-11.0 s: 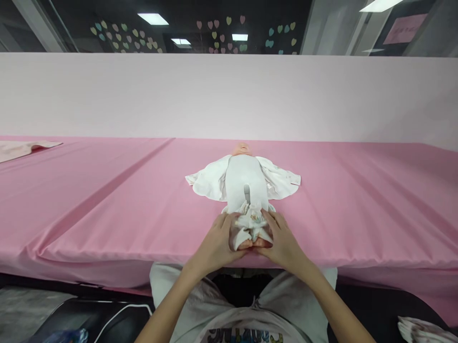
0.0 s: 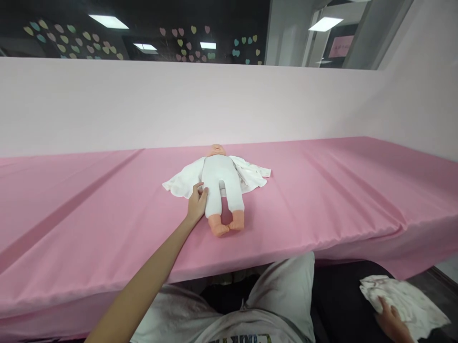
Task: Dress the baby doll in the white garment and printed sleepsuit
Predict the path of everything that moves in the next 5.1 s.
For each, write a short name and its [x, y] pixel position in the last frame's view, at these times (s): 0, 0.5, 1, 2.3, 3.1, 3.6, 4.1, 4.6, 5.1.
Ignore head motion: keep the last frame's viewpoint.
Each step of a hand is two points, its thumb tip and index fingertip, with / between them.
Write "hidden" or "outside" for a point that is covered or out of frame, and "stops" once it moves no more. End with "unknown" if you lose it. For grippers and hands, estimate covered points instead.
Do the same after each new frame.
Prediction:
left hand: [207, 188]/[204, 184] [203, 174]/[199, 171] [195, 174]/[186, 170] [187, 177]/[182, 176] [186, 185]/[179, 177] [182, 184]/[176, 178] [199, 184]/[200, 183] [216, 178]/[216, 177] [212, 180]/[211, 176]

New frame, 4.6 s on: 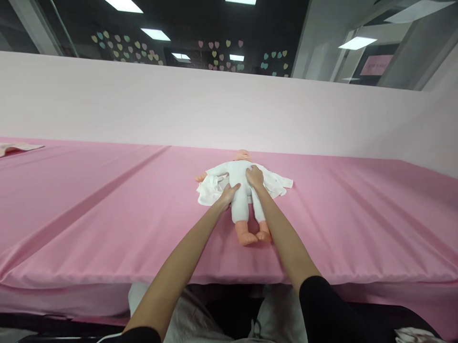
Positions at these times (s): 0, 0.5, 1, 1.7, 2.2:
baby doll: [245, 184] [244, 185] [239, 184] [235, 183] [232, 184]
left hand: [242, 182]/[241, 182] [238, 184]/[236, 180] [231, 182]/[229, 179] [225, 183]/[225, 180] [222, 184]/[221, 179]
right hand: [249, 169]/[251, 166] [260, 170]/[258, 171] [263, 174]/[264, 171] [257, 172]/[256, 166] [261, 178]/[260, 173]

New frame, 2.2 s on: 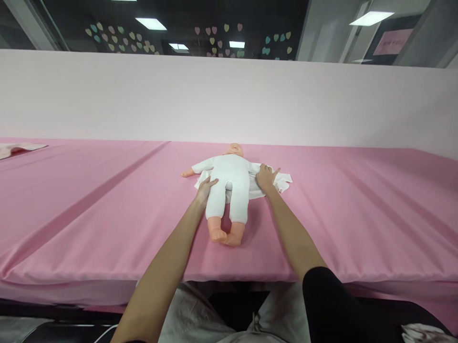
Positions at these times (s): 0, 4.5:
baby doll: [230, 179] [181, 171]
left hand: [220, 180]/[219, 175] [190, 176]/[194, 176]
right hand: [262, 172]/[260, 168] [215, 161]/[213, 158]

